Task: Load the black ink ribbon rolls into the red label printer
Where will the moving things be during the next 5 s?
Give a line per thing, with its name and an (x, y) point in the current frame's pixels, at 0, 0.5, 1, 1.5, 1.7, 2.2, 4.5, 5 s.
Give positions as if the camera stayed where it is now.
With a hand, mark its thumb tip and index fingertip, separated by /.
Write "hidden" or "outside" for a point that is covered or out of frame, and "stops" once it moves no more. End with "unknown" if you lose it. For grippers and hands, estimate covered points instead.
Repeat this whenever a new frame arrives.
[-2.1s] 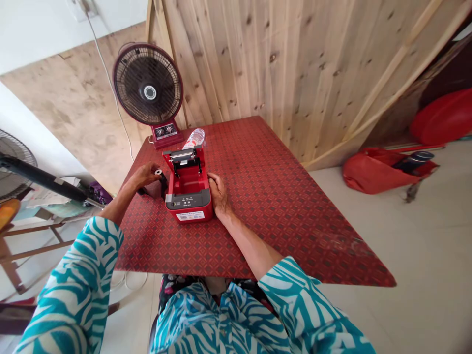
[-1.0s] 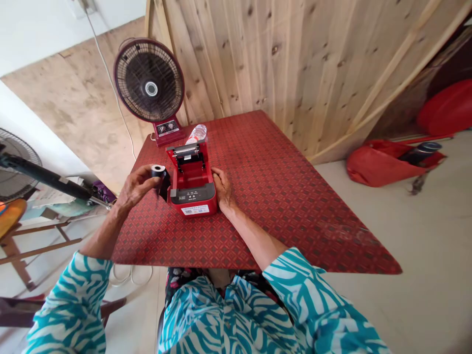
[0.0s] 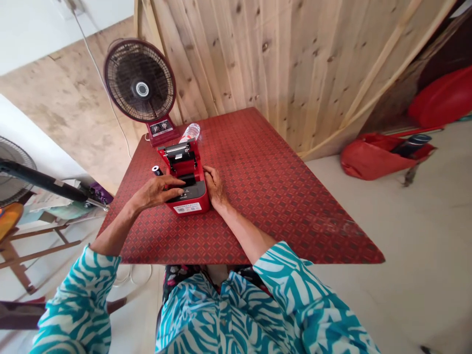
left hand: (182, 188)/(185, 183) (184, 189)/(186, 190) (185, 203)/(190, 202) (182, 206)/(189, 203) (183, 207)/(190, 203) (167, 183)/(167, 174) (170, 196)/(171, 175) (177, 177)/(181, 175)
right hand: (206, 173)/(200, 168) (206, 173)/(200, 169) (206, 174)/(202, 170) (200, 140)/(191, 149) (199, 154)/(195, 163) (200, 170)/(202, 163) (209, 176)/(206, 172) (207, 175)/(204, 172)

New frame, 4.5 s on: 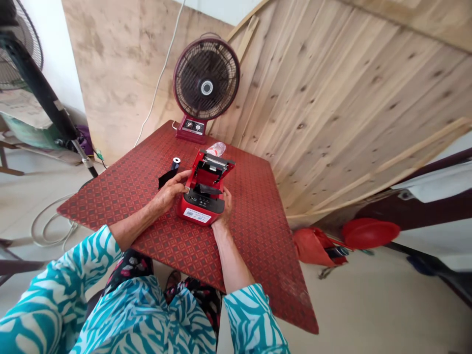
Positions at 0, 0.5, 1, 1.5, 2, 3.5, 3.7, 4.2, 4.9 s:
red label printer: (204, 195) (200, 191) (197, 189) (199, 190) (198, 190) (199, 192) (199, 191) (198, 188) (197, 187)
black ink ribbon roll: (206, 190) (206, 190) (201, 185) (204, 181) (203, 181) (165, 159) stops
black ink ribbon roll: (176, 164) (176, 164) (176, 164) (176, 164) (176, 164) (178, 160) (182, 155) (210, 174) (212, 182)
left hand: (187, 190)/(195, 171) (206, 178)/(210, 178) (201, 187)/(205, 189) (202, 183)/(208, 182) (202, 183)/(208, 179) (174, 163)/(180, 159) (177, 159)/(178, 156) (201, 178)/(210, 165) (203, 181)/(209, 178)

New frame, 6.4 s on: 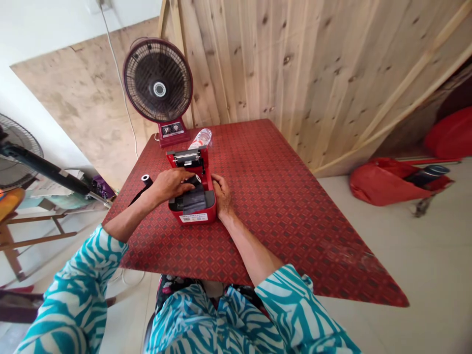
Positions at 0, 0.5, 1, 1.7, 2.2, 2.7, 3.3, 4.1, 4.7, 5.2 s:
black ink ribbon roll: (193, 183) (192, 185) (192, 188) (190, 190) (186, 191) hidden hidden hidden hidden (188, 188)
left hand: (191, 185)/(194, 179) (193, 185)/(197, 186) (190, 201)/(194, 195) (193, 210)/(195, 209) (190, 213)/(194, 212) (187, 215)/(194, 213) (167, 190)/(170, 184) (171, 194)/(176, 184) (172, 200)/(176, 185) (173, 201)/(175, 185)
right hand: (214, 181)/(208, 176) (213, 181)/(208, 176) (214, 181)/(209, 176) (214, 182)/(209, 177) (211, 165)/(210, 162) (208, 166)/(206, 169) (209, 177)/(208, 170) (209, 178)/(209, 170) (215, 179)/(210, 173) (215, 180)/(209, 175)

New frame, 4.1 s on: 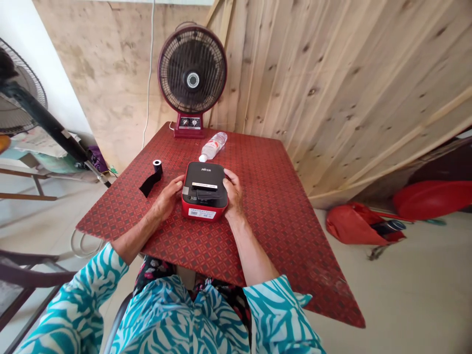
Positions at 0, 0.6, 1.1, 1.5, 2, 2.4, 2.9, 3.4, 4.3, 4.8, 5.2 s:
black ink ribbon roll: hidden hidden (205, 182) (205, 182) (205, 180) (205, 178) (204, 177) (186, 160) (178, 161) stops
left hand: (186, 183)/(189, 175) (185, 189)/(188, 175) (185, 190)/(188, 175) (190, 179)/(189, 174) (204, 182)/(209, 182) (206, 184)/(208, 181) (203, 183)/(206, 179) (180, 159)/(185, 152) (176, 163)/(179, 156) (174, 164)/(177, 159) (151, 159)/(149, 151)

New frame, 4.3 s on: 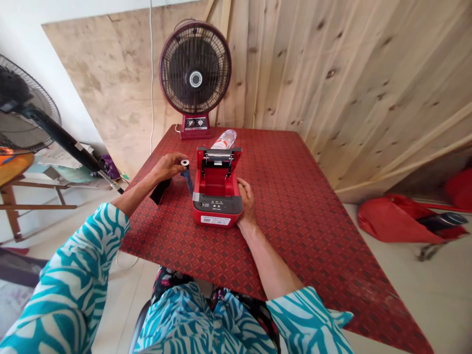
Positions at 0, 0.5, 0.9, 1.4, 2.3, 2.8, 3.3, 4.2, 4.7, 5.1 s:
black ink ribbon roll: (168, 174) (168, 174) (168, 174) (165, 175) (165, 192) (179, 203) (176, 201) (182, 203) stops
left hand: (184, 169)/(187, 161) (182, 170)/(185, 164) (158, 167)/(156, 159) (166, 177)/(167, 166) (152, 191)/(167, 178) (169, 198)/(176, 189) (169, 198)/(172, 190) (174, 201)/(175, 189) stops

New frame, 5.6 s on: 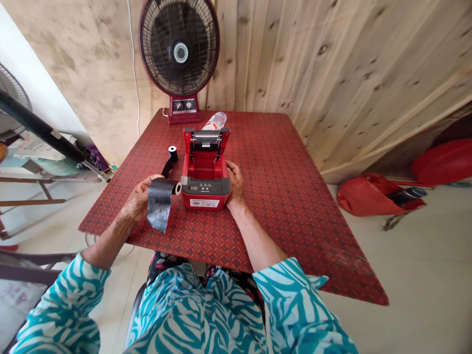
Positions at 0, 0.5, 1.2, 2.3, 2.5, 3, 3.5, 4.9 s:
black ink ribbon roll: (167, 186) (178, 184) (177, 164) (202, 171) (204, 172) (203, 175) (203, 175) hidden
left hand: (161, 193)/(162, 179) (169, 192)/(165, 174) (177, 165)/(180, 146) (206, 175)/(209, 172) (210, 169)/(211, 168) (201, 194)/(203, 186) (204, 196)/(205, 196) (188, 168)/(185, 162)

